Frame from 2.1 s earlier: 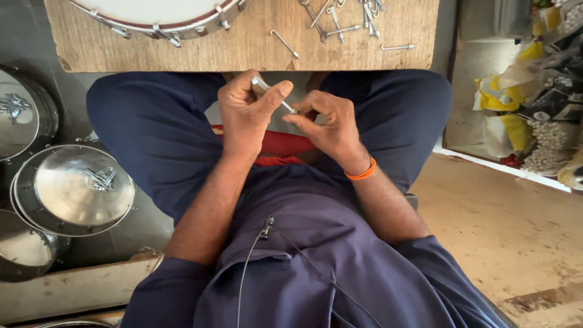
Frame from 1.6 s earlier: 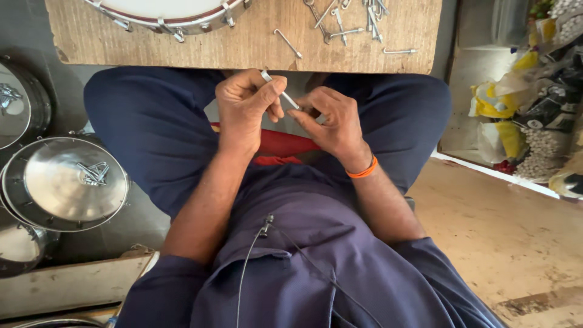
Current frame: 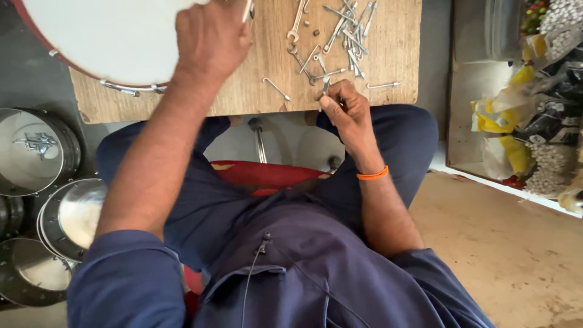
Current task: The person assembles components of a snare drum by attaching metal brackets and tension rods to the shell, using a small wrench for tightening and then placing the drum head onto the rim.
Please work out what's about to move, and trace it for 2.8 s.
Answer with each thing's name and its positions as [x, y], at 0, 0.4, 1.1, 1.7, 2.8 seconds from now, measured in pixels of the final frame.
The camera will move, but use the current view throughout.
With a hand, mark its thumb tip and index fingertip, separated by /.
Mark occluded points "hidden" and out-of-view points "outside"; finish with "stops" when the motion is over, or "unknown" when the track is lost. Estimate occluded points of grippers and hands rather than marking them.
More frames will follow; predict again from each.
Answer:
chrome snare drum with red rim: [128, 36] [142, 26] [171, 54] [154, 73] [146, 74]
metal hook bracket with threaded rod: [247, 11] hidden hidden outside [129, 19]
long metal tension nut: [325, 88] [326, 90] outside [154, 8] hidden
left hand: [237, 22]/[231, 4] outside [161, 14]/[144, 44] [149, 12]/[132, 40] [145, 35]/[96, 32]
right hand: [322, 99]/[327, 104] [322, 100]/[323, 102] [239, 18]/[246, 6] [165, 17]/[161, 5] [170, 22]/[167, 5]

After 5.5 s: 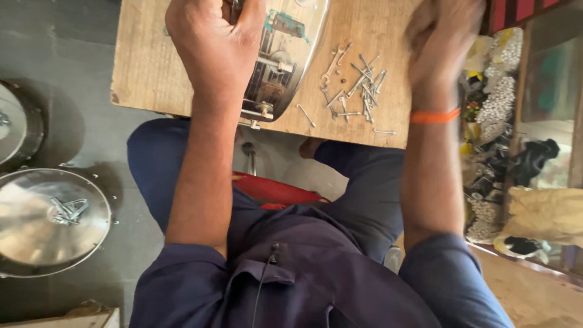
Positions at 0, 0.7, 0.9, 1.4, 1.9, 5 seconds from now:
chrome snare drum with red rim: [269, 55] [294, 34] [297, 31] [300, 36] [301, 41] [283, 65]
long metal tension nut: hidden [372, 61] [359, 23] [343, 12] [343, 15] hidden
left hand: outside outside outside outside outside [249, 5]/outside
right hand: [416, 31]/[401, 31] [375, 63]/[380, 51] [355, 27]/[366, 17] [341, 19]/[355, 8] [337, 21]/[352, 9] [366, 99]/[365, 84]

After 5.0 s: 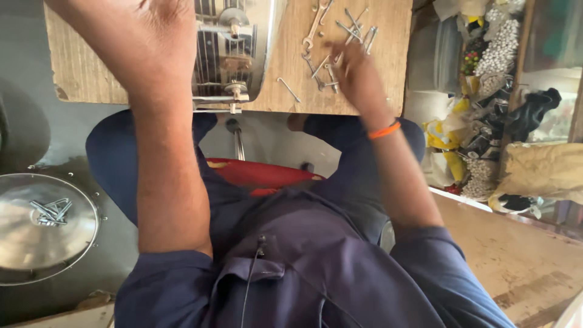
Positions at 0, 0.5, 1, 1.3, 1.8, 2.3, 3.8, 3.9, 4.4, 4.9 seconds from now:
chrome snare drum with red rim: [219, 46] [218, 55] [229, 48] [234, 40] [230, 30] [224, 23] [214, 9] [214, 7] [216, 10] [213, 13]
small open-ended steel wrench: [313, 71] [313, 71] [316, 71] [334, 47] [343, 37] [353, 18] outside outside outside outside
left hand: outside outside outside outside/[156, 3] outside outside outside outside stops
right hand: [332, 63]/[328, 46] [340, 76]/[339, 70] [323, 83]/[331, 80] [336, 65]/[333, 53] [343, 42]/[331, 47] [355, 14]/outside outside outside outside outside

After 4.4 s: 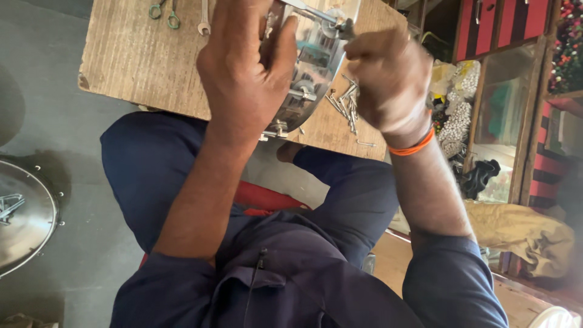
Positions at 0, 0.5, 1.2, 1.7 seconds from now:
chrome snare drum with red rim: [293, 59] [285, 57] [287, 44] [287, 41]
metal hook bracket with threaded rod: [305, 10] [298, 3] outside outside
long metal tension nut: [342, 28] [334, 13] [342, 11] [346, 11]
small open-ended steel wrench: [352, 36] outside [344, 41] outside
right hand: [370, 46]/[357, 59] outside [321, 87]/[320, 87] outside

